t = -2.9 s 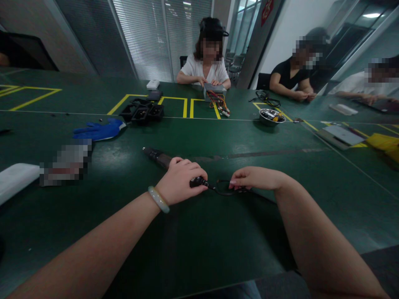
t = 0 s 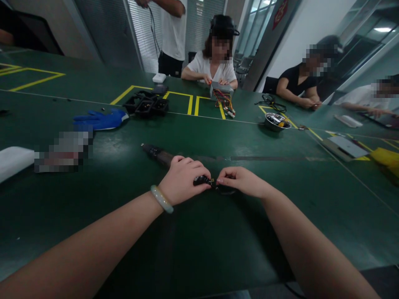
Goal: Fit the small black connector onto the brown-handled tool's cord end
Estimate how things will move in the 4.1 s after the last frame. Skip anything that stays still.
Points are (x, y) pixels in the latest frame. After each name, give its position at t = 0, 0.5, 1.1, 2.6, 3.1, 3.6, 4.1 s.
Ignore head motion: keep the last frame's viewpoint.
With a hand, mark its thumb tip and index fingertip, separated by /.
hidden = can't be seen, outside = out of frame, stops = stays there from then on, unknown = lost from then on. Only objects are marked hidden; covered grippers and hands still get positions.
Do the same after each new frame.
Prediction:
black cord with small connector: (224, 188) (223, 188) (223, 189) (217, 197) (211, 191) stops
left hand: (210, 185)/(209, 179) (211, 187)/(209, 181) (210, 187)/(208, 181) (207, 194)/(206, 188) (206, 192)/(204, 188) (203, 190)/(203, 186) (201, 191)/(205, 181)
right hand: (218, 182)/(218, 184) (217, 184)/(218, 187) (216, 185)/(217, 187) (210, 191)/(214, 194) (205, 190)/(211, 197) (208, 194)/(208, 194) (203, 193)/(204, 190)

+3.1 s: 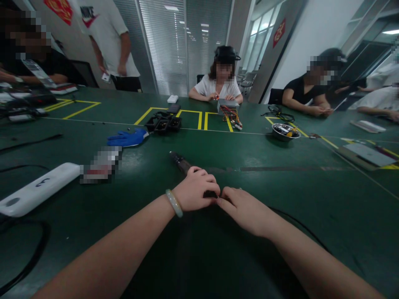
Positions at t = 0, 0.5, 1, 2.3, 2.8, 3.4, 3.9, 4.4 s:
left hand: (218, 201)/(217, 197) (215, 199)/(216, 195) (214, 200)/(217, 190) (216, 200)/(217, 194) (215, 200)/(217, 196) (216, 201)/(216, 196) (215, 202)/(217, 191) (211, 203)/(213, 186)
right hand: (218, 199)/(224, 205) (220, 203)/(220, 204) (216, 202)/(216, 199) (224, 194)/(223, 195) (224, 196)/(224, 198) (221, 197)/(222, 198) (219, 196)/(219, 193) (217, 193)/(215, 189)

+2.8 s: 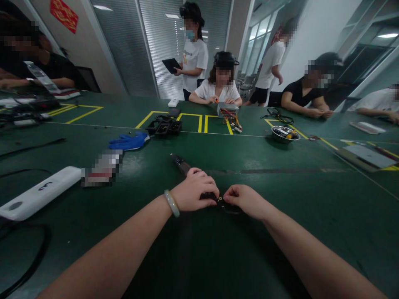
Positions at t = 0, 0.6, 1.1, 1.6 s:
black cord with small connector: (228, 207) (227, 208) (226, 206) (220, 207)
left hand: (216, 203)/(217, 199) (216, 204)/(217, 198) (216, 205)/(217, 194) (212, 206)/(213, 189)
right hand: (224, 199)/(224, 200) (221, 200)/(222, 201) (220, 199)/(219, 196) (217, 196)/(215, 192)

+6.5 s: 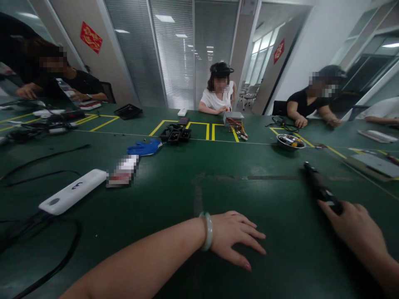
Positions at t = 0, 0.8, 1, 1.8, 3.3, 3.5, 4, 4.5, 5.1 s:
brown and black electric screwdriver: (322, 188) (205, 184) (204, 185) (204, 189) stops
black cord with small connector: hidden hidden (242, 199) (256, 208) (250, 207) (250, 207) (248, 208) (244, 206) (245, 206)
left hand: (251, 272)/(271, 256) (231, 194)/(227, 183) (233, 201)/(227, 185) (237, 209)/(229, 190) (241, 209)/(242, 203) (242, 209)/(241, 202) stops
right hand: (324, 200)/(334, 207) (233, 198)/(228, 186) (246, 195)/(247, 193) (268, 197)/(269, 201) (255, 199)/(247, 196) (254, 202)/(249, 197) (250, 205)/(248, 201) (249, 206)/(246, 205) (247, 203)/(244, 200)

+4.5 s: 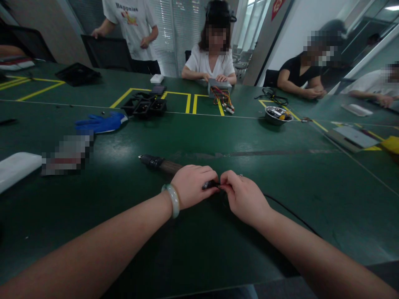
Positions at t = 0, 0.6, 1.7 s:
black cord with small connector: (221, 187) (222, 186) (258, 194)
left hand: (220, 189)/(216, 183) (218, 190)/(215, 182) (218, 193)/(216, 161)
right hand: (227, 185)/(223, 185) (225, 182)/(221, 180) (210, 188)/(207, 174)

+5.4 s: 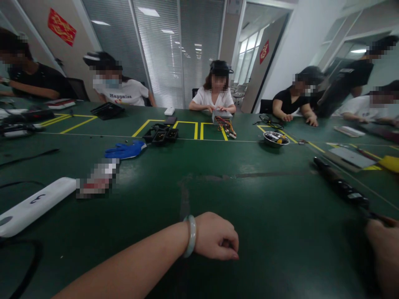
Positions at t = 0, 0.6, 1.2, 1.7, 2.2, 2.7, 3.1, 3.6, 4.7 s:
brown and black electric screwdriver: hidden (337, 179) (335, 176) (299, 171) (204, 188) (184, 203) (182, 203) (184, 202) (186, 201)
black cord with small connector: hidden (398, 238) hidden hidden (271, 208) (251, 208) (239, 209) (245, 195) (247, 204)
left hand: (237, 262)/(235, 254) (237, 263)/(235, 256) (237, 266)/(235, 256) (237, 265)/(236, 256) (237, 266)/(237, 257) (234, 265)/(236, 258) (233, 235)/(241, 230) (225, 209)/(217, 199) (224, 208)/(227, 202)

